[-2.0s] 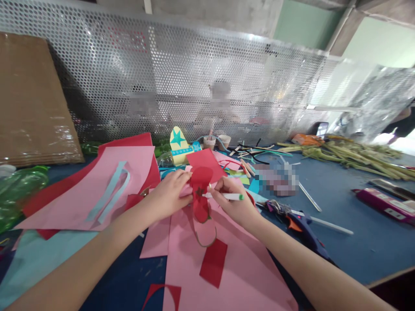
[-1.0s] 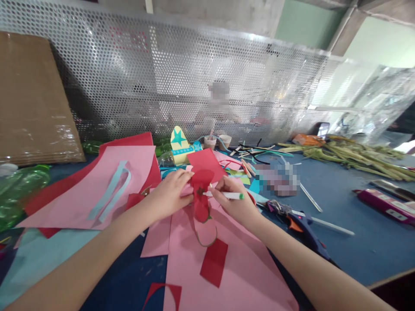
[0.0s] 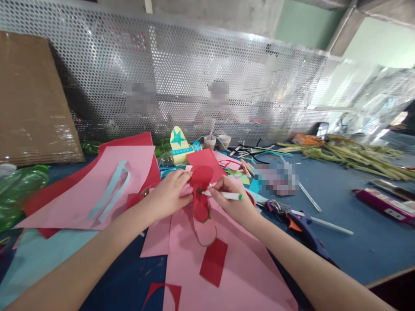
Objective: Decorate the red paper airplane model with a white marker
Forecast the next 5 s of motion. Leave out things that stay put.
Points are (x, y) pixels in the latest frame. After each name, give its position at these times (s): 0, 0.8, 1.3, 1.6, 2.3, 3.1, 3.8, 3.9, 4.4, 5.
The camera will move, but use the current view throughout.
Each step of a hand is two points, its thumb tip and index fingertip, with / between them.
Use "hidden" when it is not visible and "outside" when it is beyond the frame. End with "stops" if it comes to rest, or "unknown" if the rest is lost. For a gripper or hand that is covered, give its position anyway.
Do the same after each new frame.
left hand: (191, 193)/(196, 179) (192, 193)/(196, 181) (193, 194)/(196, 182) (192, 191)/(196, 179) (195, 196)/(190, 208) (195, 194)/(195, 202) stops

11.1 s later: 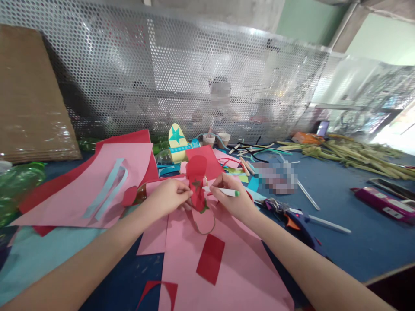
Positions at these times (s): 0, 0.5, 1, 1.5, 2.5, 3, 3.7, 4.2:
red and pink paper airplane model: (195, 189) (195, 189) (195, 189) (195, 189) (190, 190) (186, 193) (180, 194) (167, 173)
white marker with green end: (221, 191) (220, 191) (219, 191) (221, 191) (236, 180) (228, 184) (225, 185) (233, 178)
left hand: (193, 193)/(196, 201) (193, 193)/(196, 202) (193, 192)/(196, 202) (194, 193)/(196, 202) (179, 174)/(176, 173) (177, 199)/(177, 171) (173, 200)/(175, 185) (169, 168)/(172, 171)
right hand: (211, 188)/(217, 191) (209, 188)/(216, 191) (208, 188)/(215, 192) (209, 188)/(216, 192) (225, 170)/(221, 171) (218, 179)/(214, 180) (214, 184)/(214, 181) (221, 175)/(226, 172)

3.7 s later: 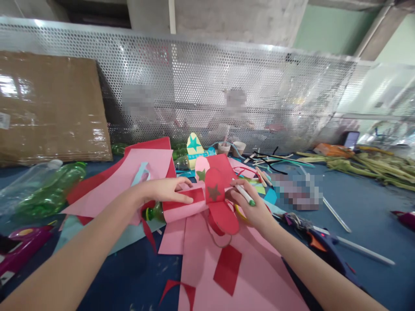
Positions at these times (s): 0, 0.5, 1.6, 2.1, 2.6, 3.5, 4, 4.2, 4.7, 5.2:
red and pink paper airplane model: (199, 198) (188, 176) (198, 167) (210, 158) (203, 185) (206, 196) (207, 200) stops
white marker with green end: (243, 193) (251, 187) (244, 194) (265, 186) (259, 186) (280, 180) (241, 214) (236, 213) stops
left hand: (193, 202)/(194, 189) (190, 172)/(192, 175) (194, 164)/(194, 165) (197, 178)/(201, 165) (176, 163)/(187, 179) (186, 183)/(191, 183) (185, 196)/(198, 183) (183, 203)/(198, 185) (182, 206)/(199, 188) (183, 207)/(199, 187)
right hand: (232, 191)/(232, 187) (239, 183)/(244, 180) (224, 197)/(232, 186) (247, 179)/(250, 177) (242, 182)/(243, 180) (268, 172)/(268, 170) (227, 203)/(234, 208) (225, 205)/(234, 211) (224, 205)/(233, 212) (223, 208)/(233, 215)

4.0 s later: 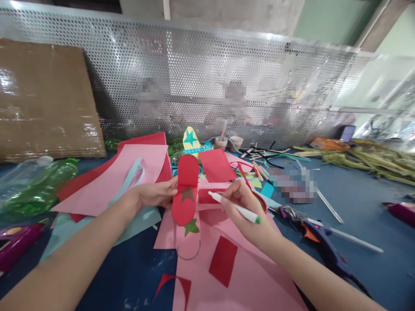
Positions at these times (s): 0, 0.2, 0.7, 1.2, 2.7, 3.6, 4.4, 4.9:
white marker with green end: (235, 208) (231, 208) (230, 208) (229, 210) (243, 199) (238, 200) (243, 199) (245, 195)
left hand: (179, 192)/(193, 179) (177, 199)/(194, 180) stops
right hand: (222, 198)/(229, 202) (220, 200)/(228, 206) (219, 200)/(227, 207) (218, 203)/(227, 210) (231, 192)/(240, 197) (226, 195)/(237, 200) (232, 195)/(240, 199) (233, 189)/(242, 194)

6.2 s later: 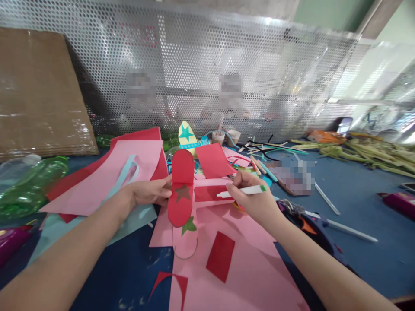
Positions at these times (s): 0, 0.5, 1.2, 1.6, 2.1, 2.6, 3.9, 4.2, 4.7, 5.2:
white marker with green end: (243, 192) (248, 187) (256, 182) (253, 182) (249, 185) (254, 183) (254, 184) (255, 183) (258, 180) (241, 189)
right hand: (228, 186)/(239, 193) (234, 180)/(245, 188) (243, 173)/(254, 183) (240, 174)/(251, 183) (235, 177)/(245, 187) (240, 173)/(253, 183) (241, 177)/(253, 186) (243, 177)/(255, 185) (246, 173)/(258, 183) (226, 182)/(233, 185)

